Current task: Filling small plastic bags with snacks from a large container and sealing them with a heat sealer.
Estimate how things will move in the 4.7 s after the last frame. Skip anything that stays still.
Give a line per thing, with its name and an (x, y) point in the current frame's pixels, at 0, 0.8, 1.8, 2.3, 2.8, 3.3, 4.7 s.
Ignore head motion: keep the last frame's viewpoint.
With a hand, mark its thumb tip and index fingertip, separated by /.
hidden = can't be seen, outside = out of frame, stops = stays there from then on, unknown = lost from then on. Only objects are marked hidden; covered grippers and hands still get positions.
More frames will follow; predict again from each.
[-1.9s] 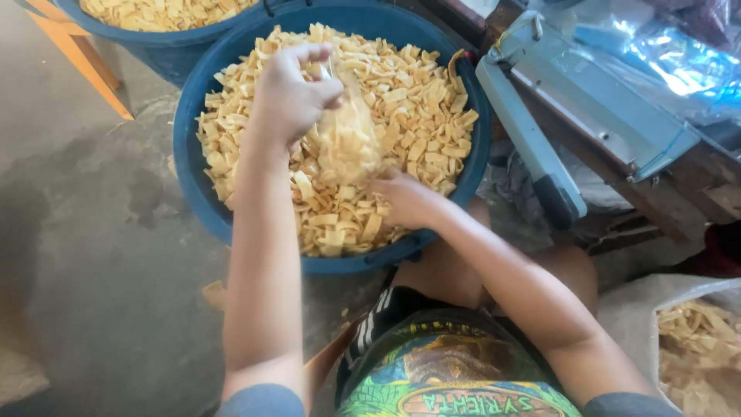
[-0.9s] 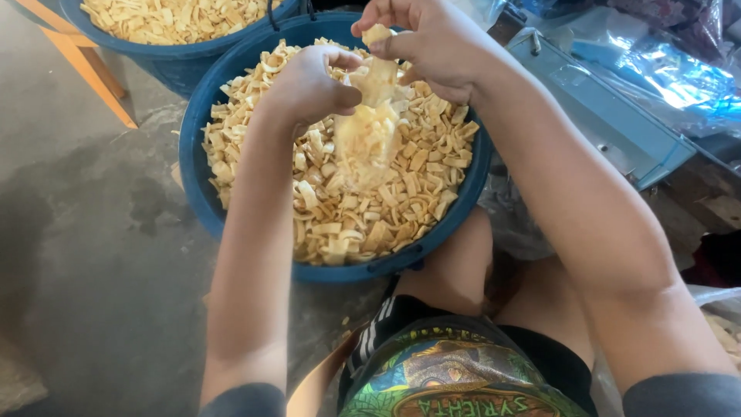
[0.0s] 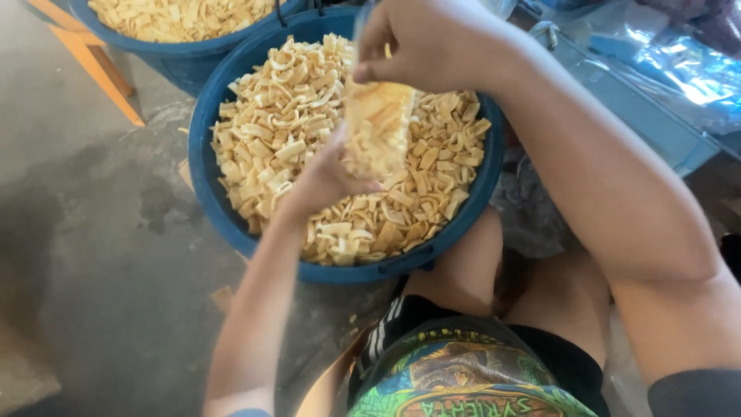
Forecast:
clear plastic snack bag with pink label: (379, 116) (396, 165) (379, 204) (377, 211) (379, 207) (369, 213) (388, 207)
left hand: (383, 189)/(376, 112) (405, 221)/(376, 149) (396, 242)/(369, 176) (399, 236)/(365, 172) (398, 238)/(371, 179) (389, 251)/(358, 182) (404, 249)/(376, 188)
right hand: (367, 74)/(368, 66) (366, 129)/(384, 136) (379, 170)/(395, 179) (384, 199)/(367, 183) (405, 220)/(378, 179) (428, 218)/(434, 188) (417, 180)/(392, 177)

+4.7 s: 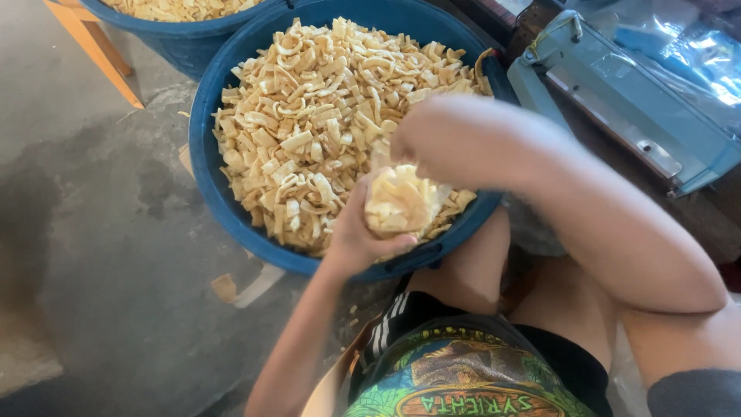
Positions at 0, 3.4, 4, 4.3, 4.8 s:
clear plastic snack bag with pink label: (401, 199) (454, 156) (435, 178) (439, 187) (433, 191)
small pink paper label: hidden hidden outside (550, 51) (438, 197)
left hand: (417, 243)/(389, 179) (466, 193)/(469, 138) (445, 216)/(437, 146) (446, 221)/(437, 157) (446, 224)/(426, 151)
right hand: (434, 173)/(408, 169) outside outside (572, 53)/(558, 28) (453, 196)/(444, 190)

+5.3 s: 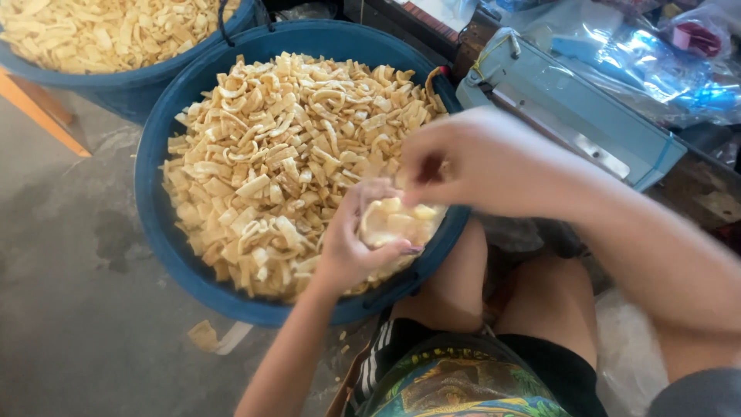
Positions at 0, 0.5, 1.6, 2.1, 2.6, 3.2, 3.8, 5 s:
clear plastic snack bag with pink label: (397, 222) (394, 231) (371, 229) (374, 237) (381, 246) (392, 252) (400, 229) (675, 218)
small pink paper label: (411, 249) (395, 257) (377, 266) (388, 259) (383, 277) (396, 266) (409, 256) (672, 231)
left hand: (414, 249)/(391, 191) (391, 231)/(376, 209) (403, 273)/(352, 198) (399, 271)/(359, 206) (381, 250)/(367, 227) (385, 250)/(370, 239) (411, 230)/(378, 203) (655, 156)/(653, 154)
right hand: (414, 205)/(419, 185) (417, 210)/(397, 187) (402, 192)/(401, 184) (384, 210)/(364, 202) (413, 237)/(393, 209) (427, 210)/(420, 206) (430, 184)/(425, 182) outside

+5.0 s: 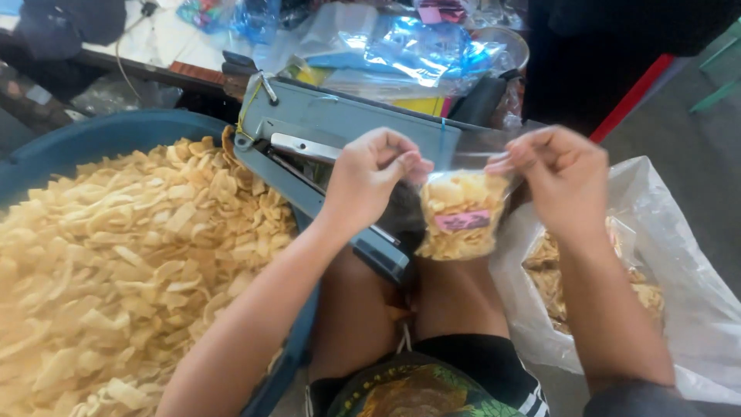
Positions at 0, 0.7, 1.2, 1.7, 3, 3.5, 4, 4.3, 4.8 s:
clear plastic snack bag with pink label: (461, 206) (323, 175) (311, 165) (304, 170) (302, 195) (287, 197) (267, 199) stops
small pink paper label: (463, 220) (329, 198) (320, 188) (314, 190) (306, 195) (315, 199) (322, 202) stops
blue heat sealer lever arm: (324, 211) (324, 211) (324, 211) (324, 211) (334, 189) (317, 179) (324, 183) stops
left hand: (413, 158)/(412, 156) (301, 145)/(292, 145) (292, 138)/(282, 140) (289, 131)/(340, 133) (292, 134)/(346, 148) (315, 217)/(341, 189) (355, 263)/(339, 245) (351, 261)/(334, 238) (349, 263)/(331, 235)
right hand: (513, 149)/(513, 150) (377, 155)/(379, 157) (374, 160)/(380, 161) (370, 162)/(381, 145) (407, 229)/(404, 210) stops

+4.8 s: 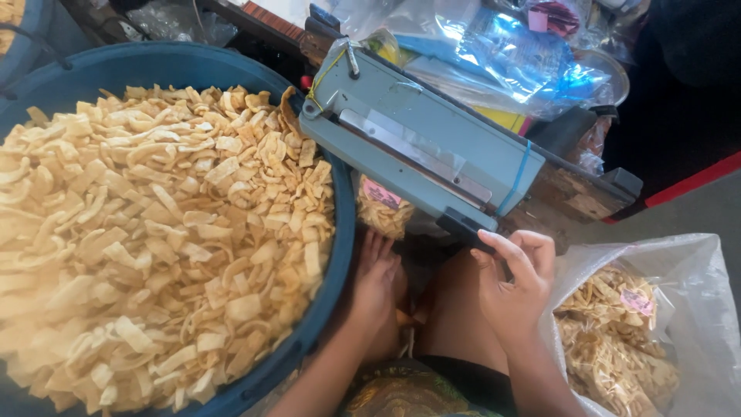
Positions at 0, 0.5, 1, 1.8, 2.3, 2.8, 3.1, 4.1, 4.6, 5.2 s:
clear plastic snack bag with pink label: (383, 207) (383, 207) (383, 207) (353, 167) (367, 176) (381, 180) (383, 179) (504, 278) (624, 332) (615, 305)
small pink paper label: (381, 195) (381, 195) hidden hidden hidden hidden hidden (494, 293) (629, 330) hidden
blue heat sealer lever arm: (397, 178) (389, 188) (380, 198) stops
left hand: (388, 263)/(373, 228) (385, 261)/(371, 227) (393, 261)/(364, 230) (393, 255)/(369, 230) (391, 256)/(368, 230) (392, 258)/(369, 230) (392, 260)/(368, 231) (490, 319)/(477, 258) (599, 354)/(571, 282) (485, 398)/(514, 332)
right hand: (476, 253)/(486, 232) (459, 271)/(468, 248) (427, 194)/(449, 173) (379, 145)/(385, 114) (413, 167)/(430, 140) (435, 185)/(447, 168) (431, 176)/(445, 165) (572, 275)/(572, 266) (617, 393)/(659, 326) (653, 362)/(643, 331)

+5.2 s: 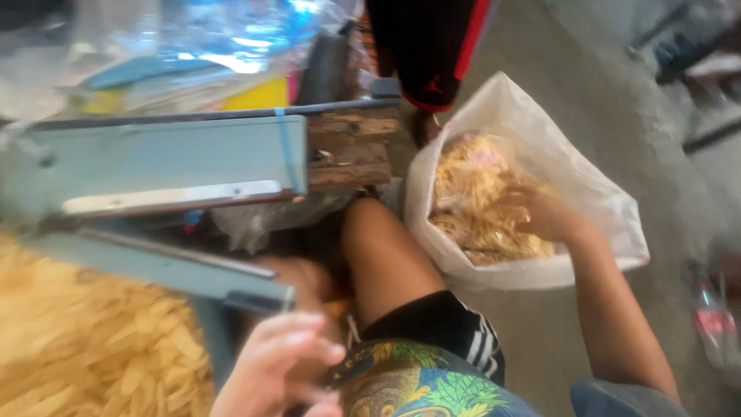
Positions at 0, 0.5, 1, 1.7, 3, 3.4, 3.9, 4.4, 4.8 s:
left hand: (327, 409)/(311, 338) outside outside outside outside outside outside outside outside
right hand: (523, 223)/(505, 202) (358, 101)/(362, 89) (164, 60)/(181, 57) outside outside outside outside outside outside

